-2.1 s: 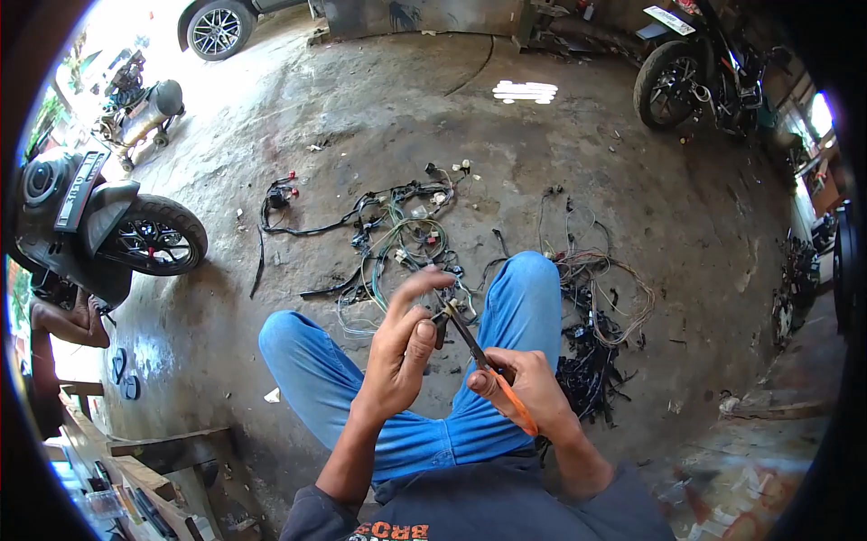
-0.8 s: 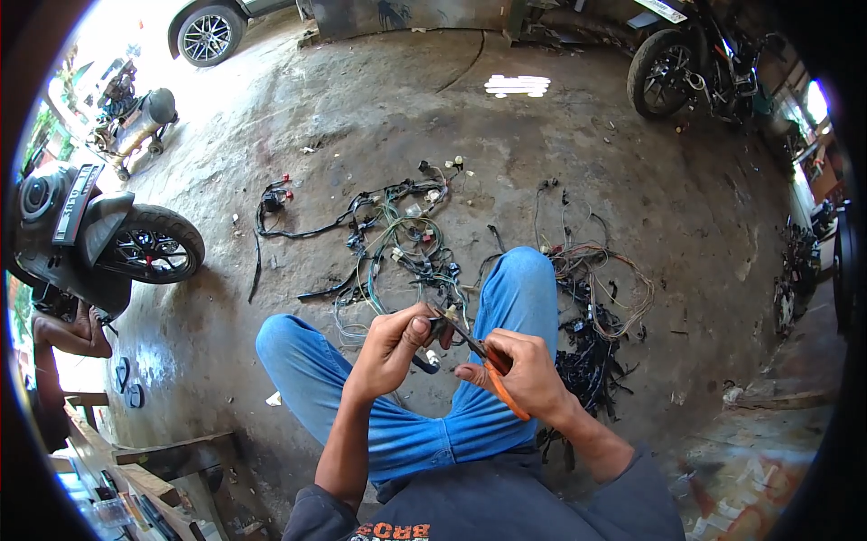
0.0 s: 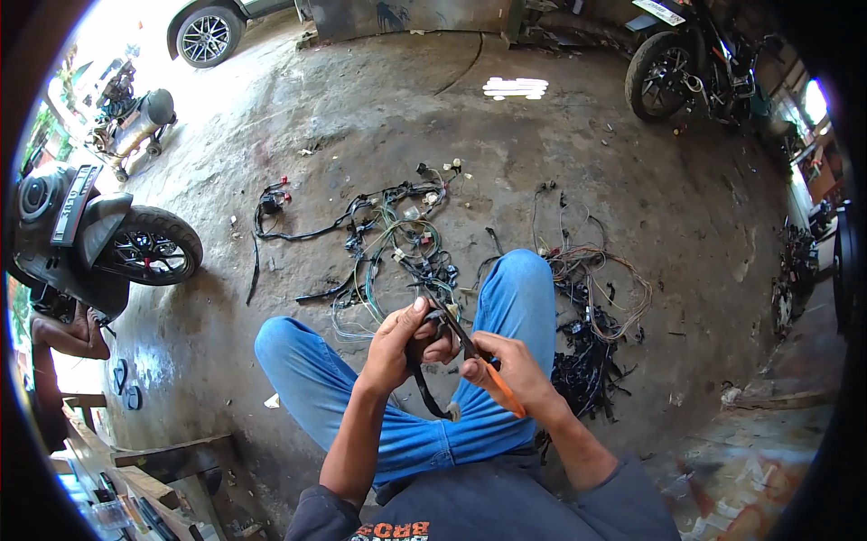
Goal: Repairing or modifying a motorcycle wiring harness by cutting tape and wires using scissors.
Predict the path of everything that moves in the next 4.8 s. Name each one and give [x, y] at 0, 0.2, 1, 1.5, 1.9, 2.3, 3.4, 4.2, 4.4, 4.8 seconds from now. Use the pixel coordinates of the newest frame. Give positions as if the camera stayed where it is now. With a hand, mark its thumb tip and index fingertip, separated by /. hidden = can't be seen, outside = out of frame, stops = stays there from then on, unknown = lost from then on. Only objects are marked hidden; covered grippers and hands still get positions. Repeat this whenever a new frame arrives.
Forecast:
orange-handled scissors: [484, 361] [487, 357] [590, 348] [590, 366] [471, 391] [469, 387] [477, 381] [471, 368] [470, 365] [476, 359]
left hand: [414, 297]/[431, 332] [429, 286]/[453, 321] [419, 322]/[449, 320] [434, 325]/[453, 312] [444, 326]/[448, 299] [438, 327]/[441, 301] [451, 328]/[466, 322] [456, 341]/[470, 334] [457, 341]/[472, 333] [461, 358]/[469, 346]
right hand: [448, 372]/[479, 362] [457, 360]/[475, 371] [593, 341]/[580, 368] [584, 364]/[579, 395] [481, 387]/[468, 425] [474, 384]/[466, 418] [465, 382]/[471, 400] [479, 359]/[470, 404] [478, 357]/[468, 403] [490, 347]/[473, 395]

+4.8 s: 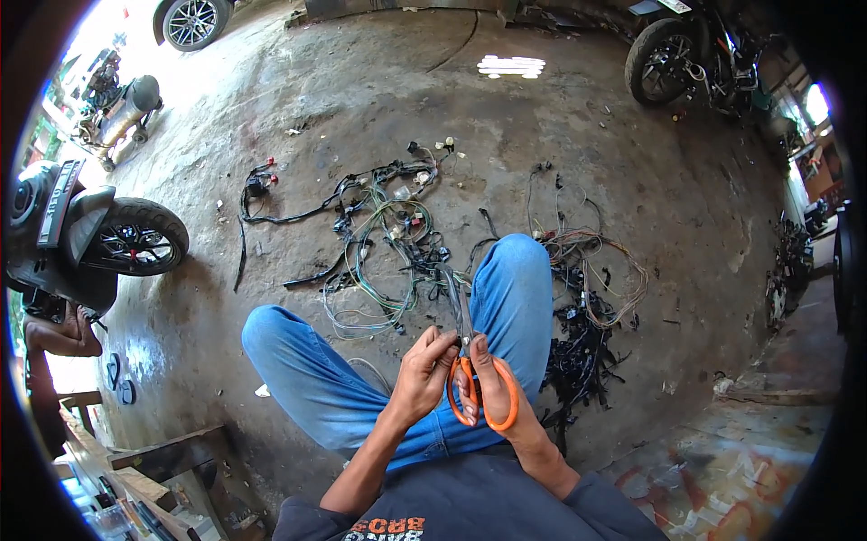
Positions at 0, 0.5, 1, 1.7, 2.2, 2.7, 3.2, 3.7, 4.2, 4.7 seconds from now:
orange-handled scissors: [470, 352] [473, 356] [453, 373] [464, 375] [477, 362] [471, 367] [463, 382] [473, 375] stops
left hand: [453, 348]/[462, 336] [444, 373]/[452, 359] [423, 312]/[452, 306] [440, 308]/[459, 314] [458, 326]/[475, 323] [450, 338]/[467, 334] [426, 307]/[458, 306] [440, 314]/[465, 301] [450, 328]/[467, 314] [447, 330]/[457, 309]
right hand: [484, 339]/[467, 388] [486, 339]/[472, 387] [460, 366]/[456, 410] [474, 373]/[464, 412] [491, 353]/[477, 396] [481, 362]/[471, 405] [466, 386]/[467, 418] [477, 377]/[473, 405] [496, 366]/[481, 409] [456, 386]/[491, 396]

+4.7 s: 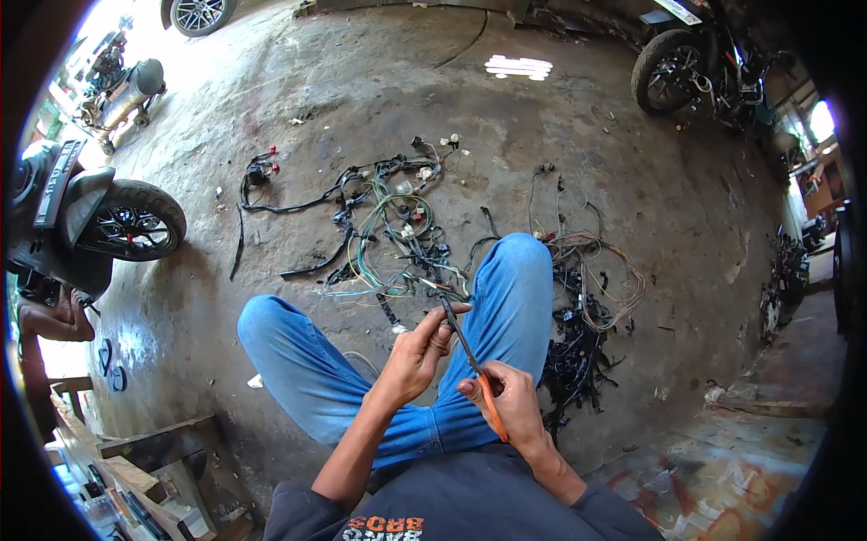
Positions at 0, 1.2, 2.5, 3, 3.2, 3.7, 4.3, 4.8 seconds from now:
orange-handled scissors: [480, 375] [482, 366] [502, 375] [478, 376] [479, 386] [529, 368] [531, 342] [525, 328]
left hand: [449, 325]/[460, 305] [457, 322]/[466, 290] [407, 335]/[438, 322] [444, 329]/[461, 307] [449, 330]/[459, 322] [437, 318]/[461, 315] [461, 348]/[473, 329] [469, 356]/[470, 332]
right hand: [457, 383]/[490, 394] [479, 367]/[482, 399] [524, 338]/[529, 404] [481, 381]/[471, 405] [476, 390]/[475, 406] [534, 363]/[501, 396] [490, 343]/[504, 342] [486, 336]/[503, 332]

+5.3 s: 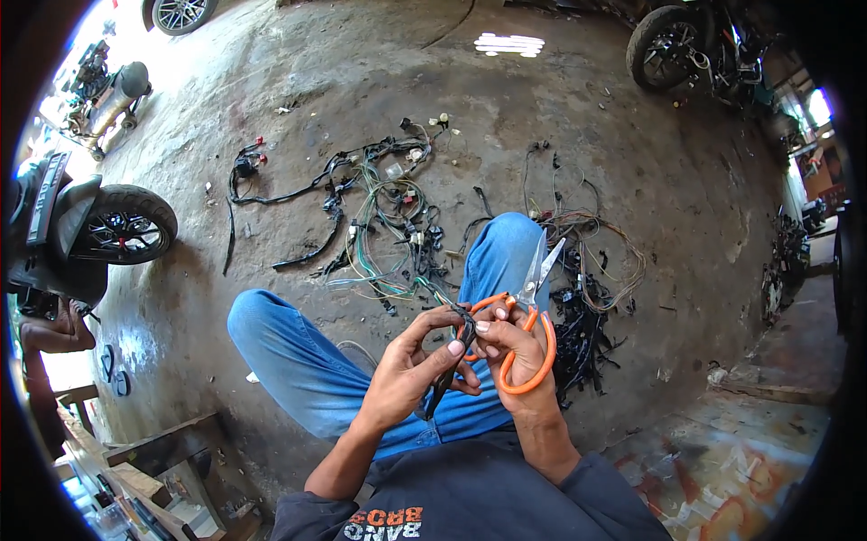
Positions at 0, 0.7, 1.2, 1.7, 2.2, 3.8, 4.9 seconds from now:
orange-handled scissors: [523, 311] [523, 323] [527, 352] [507, 372] [535, 337] [495, 407] [495, 407]
motorcycle wiring harness: [387, 215] [388, 216] [388, 214] [385, 215] [383, 217] [386, 224] [368, 212]
left hand: [460, 345]/[467, 325] [447, 324]/[465, 317] [447, 314]/[449, 311] [460, 332]/[456, 293] [403, 307]/[428, 299] [435, 337]/[445, 354] [412, 272]/[432, 274]
right hand: [489, 326]/[502, 317] [476, 337]/[497, 332] [517, 365]/[512, 359] [480, 378]/[498, 373] [511, 343]/[538, 331] [448, 333]/[454, 316] [436, 310]/[446, 277]

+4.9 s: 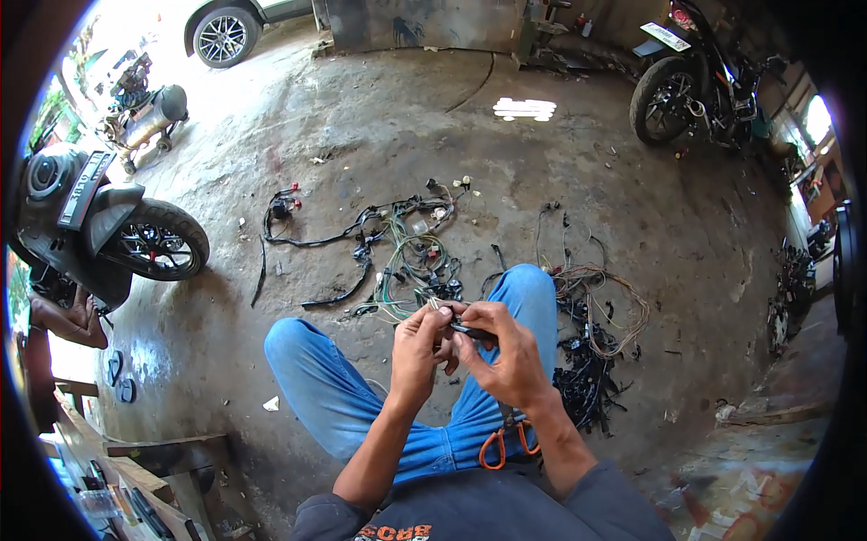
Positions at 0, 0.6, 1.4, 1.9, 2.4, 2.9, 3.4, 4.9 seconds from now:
left hand: [444, 310]/[460, 313] [452, 319]/[478, 314] [454, 329]/[470, 358] [436, 323]/[469, 350] [483, 331]/[488, 306] [474, 331]/[473, 303] [463, 329]/[477, 310] [458, 314]/[465, 320]
right hand: [463, 339]/[473, 312] [484, 327]/[493, 305] [489, 334]/[496, 316] [496, 322]/[498, 316] [514, 323]/[511, 327] [503, 327]/[505, 325] [484, 351]/[490, 320] [497, 341]/[505, 323]

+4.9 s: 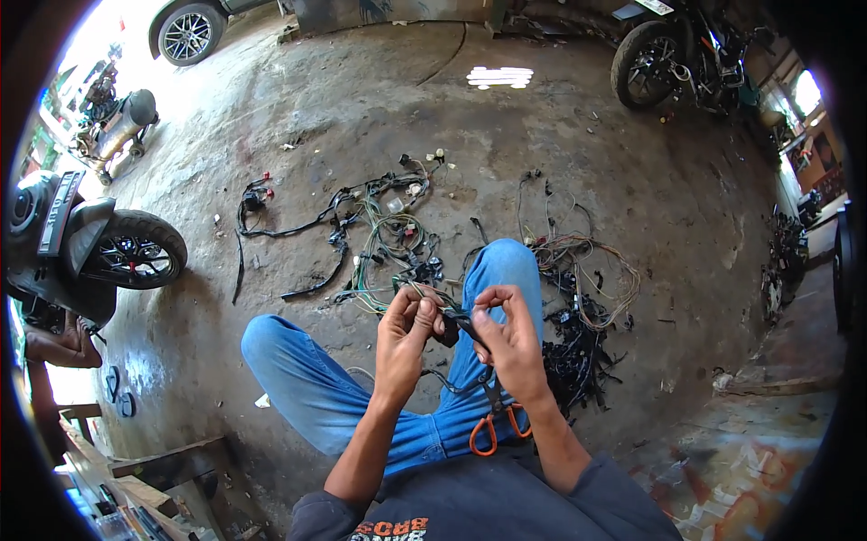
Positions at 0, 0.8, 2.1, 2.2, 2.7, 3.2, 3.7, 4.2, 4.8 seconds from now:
left hand: [430, 299]/[439, 304] [420, 293]/[432, 298] [415, 303]/[407, 266] [423, 307]/[411, 261] [442, 308]/[428, 260] [448, 319]/[428, 274] [440, 324]/[420, 291] [438, 338]/[436, 302] [430, 327]/[436, 331]
right hand: [475, 324]/[483, 304] [451, 343]/[451, 327] [590, 304]/[588, 293] [585, 317]/[585, 310] [562, 319]/[567, 305] [454, 332]/[461, 315] [447, 330]/[451, 323] [446, 343]/[447, 334] [442, 343]/[443, 332]

